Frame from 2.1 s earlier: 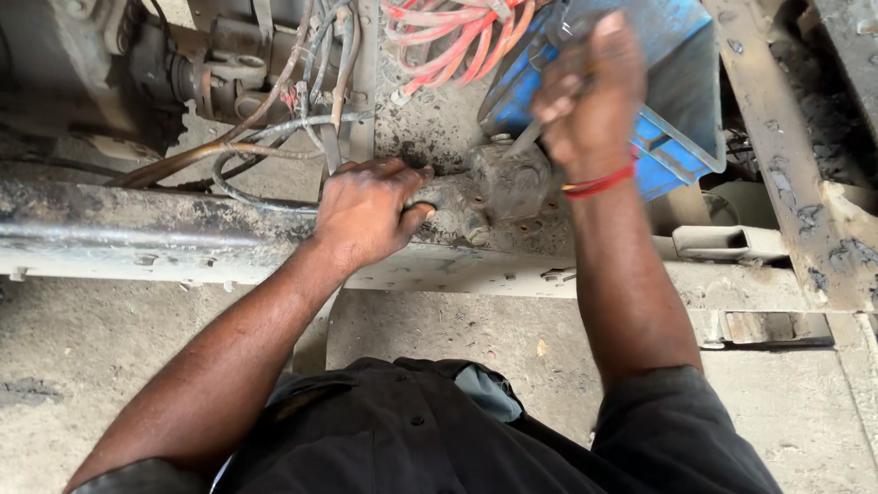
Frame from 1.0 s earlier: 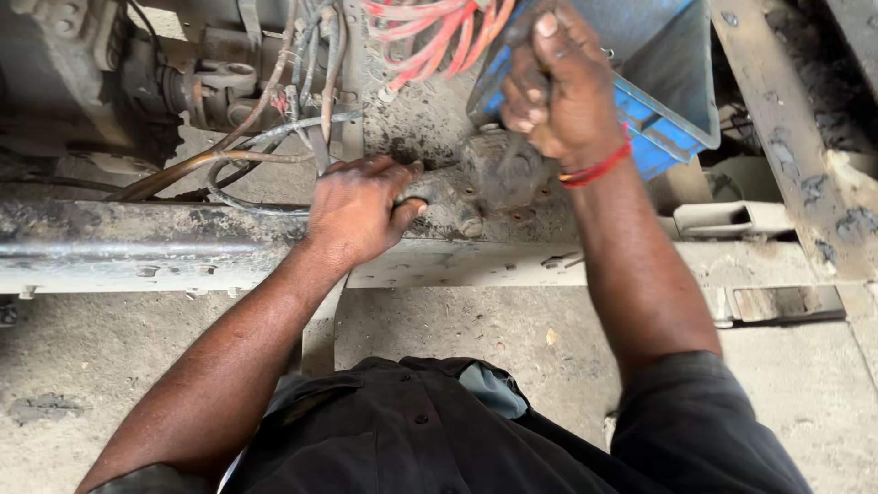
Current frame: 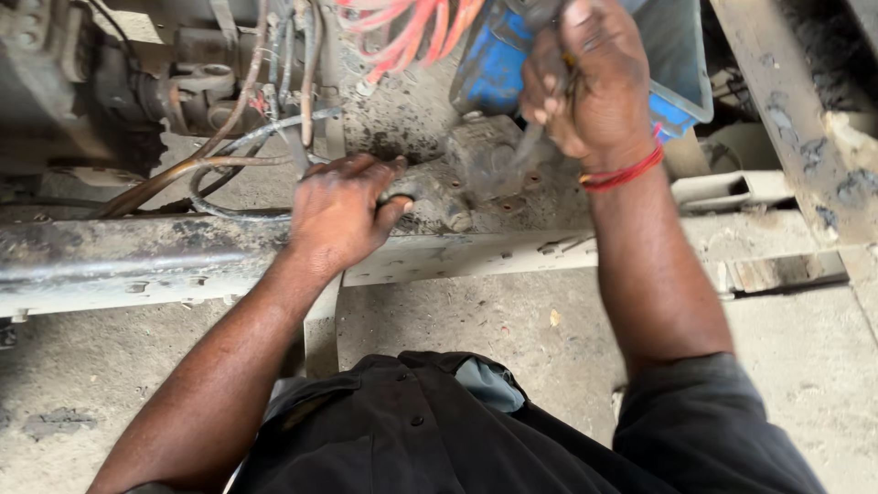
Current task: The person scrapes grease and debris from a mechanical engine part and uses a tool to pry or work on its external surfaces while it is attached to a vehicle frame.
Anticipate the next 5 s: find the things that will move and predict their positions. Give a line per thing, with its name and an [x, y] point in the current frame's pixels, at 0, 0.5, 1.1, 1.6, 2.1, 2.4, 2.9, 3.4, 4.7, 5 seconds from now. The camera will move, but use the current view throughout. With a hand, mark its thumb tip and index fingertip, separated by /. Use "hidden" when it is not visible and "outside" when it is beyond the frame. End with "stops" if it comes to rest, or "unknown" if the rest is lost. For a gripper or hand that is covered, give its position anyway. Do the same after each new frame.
metal scraper blade with yellow handle: [551, 103] [551, 132] [566, 145] [576, 118] [612, 150] [583, 142] [585, 116] [606, 119] [566, 134] [574, 140]
left hand: [407, 206]/[396, 168] [408, 202]/[399, 162] [404, 203]/[389, 166] [402, 201]/[387, 164] [396, 200]/[376, 168] [398, 200]/[384, 162] [393, 202]/[379, 165] [391, 204]/[373, 173] stops
right hand: [582, 6]/[569, 52] [623, 83]/[589, 94] [630, 111]/[582, 130] [655, 72]/[626, 79] [668, 126]/[615, 138] [645, 105]/[601, 114] [630, 82]/[605, 89] [645, 83]/[610, 89] [594, 92]/[570, 99] [602, 96]/[563, 103]

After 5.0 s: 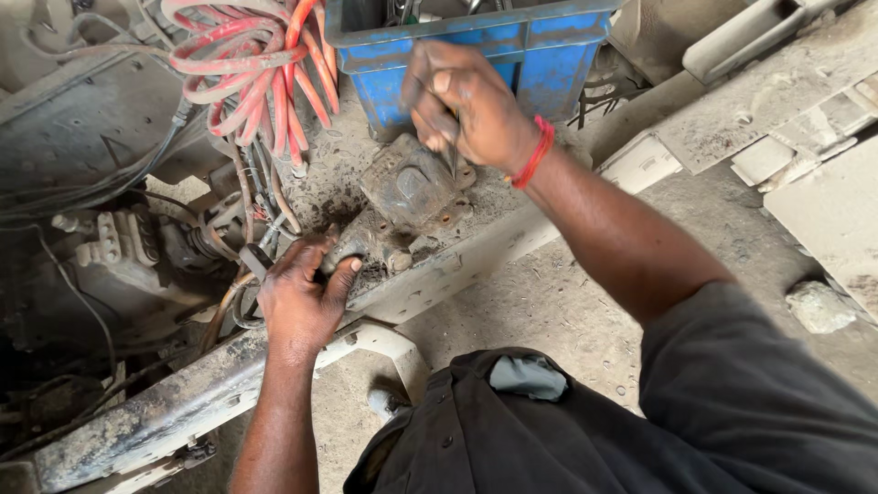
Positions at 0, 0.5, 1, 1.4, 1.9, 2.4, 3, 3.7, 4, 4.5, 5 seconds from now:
metal scraper blade with yellow handle: [447, 126] [442, 109] [440, 103] [452, 124] [500, 163] [480, 157] [442, 198] [445, 237] [448, 237] [436, 209] [453, 195]
left hand: [358, 261]/[332, 241] [359, 261]/[332, 243] [357, 260]/[331, 241] [359, 258]/[335, 233] [361, 257]/[339, 232] [357, 263]/[329, 217] [347, 278]/[335, 225] [344, 280]/[332, 225] [348, 280]/[338, 227] [353, 277]/[342, 229] [357, 276]/[347, 226]
right hand: [438, 74]/[416, 100] [452, 52]/[435, 64] [443, 52]/[426, 58] [440, 70]/[438, 78] [471, 168]/[470, 160] [455, 178]/[458, 172] [420, 206]/[429, 200] [422, 221]/[429, 227] [422, 222]/[431, 221] [412, 229]/[422, 216] [429, 207]/[439, 195]

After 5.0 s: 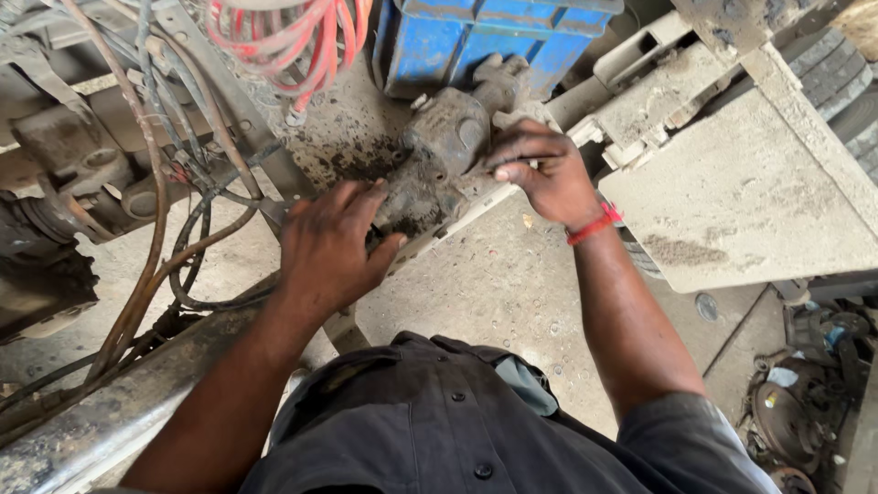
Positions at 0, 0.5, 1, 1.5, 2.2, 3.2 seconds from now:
metal scraper blade with yellow handle: [519, 163] [562, 125] [563, 145] [540, 187] [534, 215] [543, 82]
right hand: [494, 172]/[494, 160] [523, 149]/[530, 141] [530, 147]/[537, 150] [505, 172]/[514, 177] [494, 193]/[506, 196] [499, 89]/[512, 89]

